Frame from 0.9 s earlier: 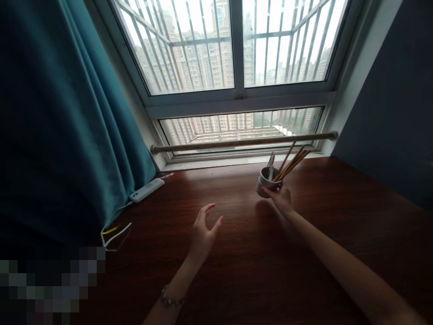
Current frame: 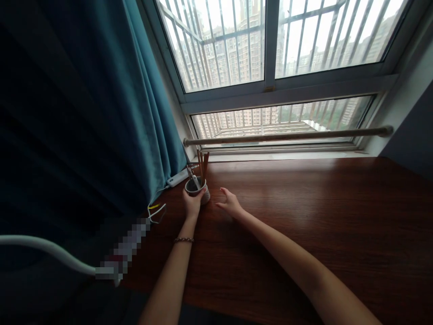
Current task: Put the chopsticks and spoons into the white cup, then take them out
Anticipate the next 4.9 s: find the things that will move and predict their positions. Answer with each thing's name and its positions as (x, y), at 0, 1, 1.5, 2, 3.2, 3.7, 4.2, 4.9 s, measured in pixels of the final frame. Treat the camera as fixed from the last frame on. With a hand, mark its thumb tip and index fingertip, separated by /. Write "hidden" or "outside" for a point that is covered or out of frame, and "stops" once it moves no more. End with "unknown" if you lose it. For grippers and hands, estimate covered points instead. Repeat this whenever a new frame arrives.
bunch of wooden chopsticks: (204, 169) (204, 168) (204, 165) (202, 142) (216, 195) (220, 198) stops
bunch of spoons: (194, 180) (198, 177) (198, 177) (198, 177) (195, 176) (197, 157) (231, 192) (229, 195)
left hand: (196, 187)/(192, 184) (197, 185)/(186, 180) (207, 159)/(203, 156) (202, 119)/(202, 118) (194, 172)/(195, 173) (199, 150)/(195, 146) (235, 174)/(233, 175) unknown
right hand: (216, 205)/(219, 188) (314, 219)/(314, 206) (313, 220)/(313, 207) (224, 179)/(226, 165) (210, 203)/(214, 196) (222, 175)/(219, 170) (231, 186)/(233, 189) (231, 189)/(234, 192)

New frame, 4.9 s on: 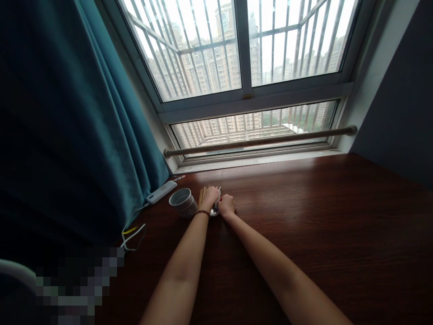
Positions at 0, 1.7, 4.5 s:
right hand: (218, 199)/(221, 202) (275, 284)/(265, 272) (275, 280)/(272, 277)

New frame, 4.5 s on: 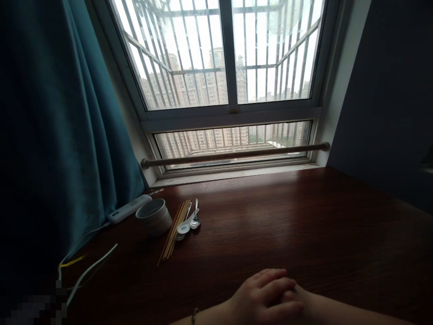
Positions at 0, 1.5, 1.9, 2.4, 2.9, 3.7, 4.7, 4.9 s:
left hand: outside/(300, 307) (291, 321)/(296, 302) stops
right hand: (264, 316)/(260, 313) (270, 290)/(249, 301) (267, 291)/(249, 309) (262, 296)/(247, 306) (260, 304)/(250, 310) outside/(253, 312) (263, 323)/(259, 309) (263, 320)/(258, 307)

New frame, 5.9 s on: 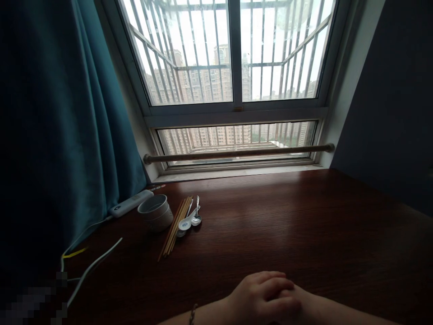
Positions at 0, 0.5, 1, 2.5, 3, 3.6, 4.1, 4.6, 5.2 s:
left hand: (292, 319)/(298, 304) (293, 323)/(299, 304) (292, 324)/(299, 304) outside/(299, 304) (291, 323)/(299, 304) stops
right hand: (264, 318)/(262, 310) (266, 324)/(257, 310) outside/(258, 311) outside/(262, 310) outside/(260, 312) (261, 320)/(259, 309) (266, 322)/(264, 310) stops

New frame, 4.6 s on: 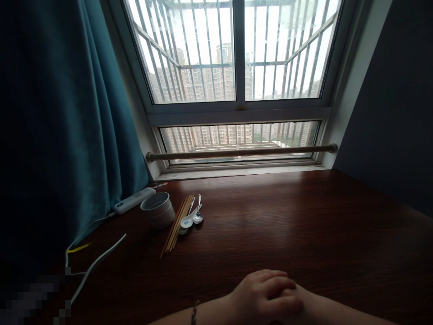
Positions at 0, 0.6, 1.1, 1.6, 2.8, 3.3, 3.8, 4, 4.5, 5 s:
right hand: (265, 323)/(260, 308) (264, 321)/(259, 305) outside/(256, 312) outside/(256, 312) outside/(259, 311) outside/(261, 309) outside/(257, 311) outside/(256, 311) outside/(264, 309) outside/(257, 315)

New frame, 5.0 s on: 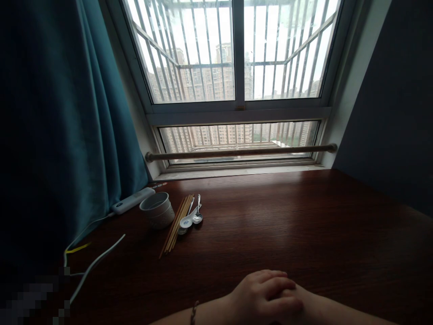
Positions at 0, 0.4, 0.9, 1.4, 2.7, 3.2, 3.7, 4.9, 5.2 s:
left hand: (293, 323)/(301, 304) outside/(300, 305) (293, 324)/(301, 304) outside/(301, 304) (293, 323)/(301, 303) (293, 324)/(300, 304) (293, 322)/(300, 304) (293, 322)/(300, 304) outside/(300, 304)
right hand: outside/(257, 316) outside/(257, 313) (260, 324)/(254, 307) outside/(266, 311) outside/(264, 309) (265, 323)/(258, 312) (264, 322)/(264, 312) (271, 322)/(264, 311) outside/(255, 314)

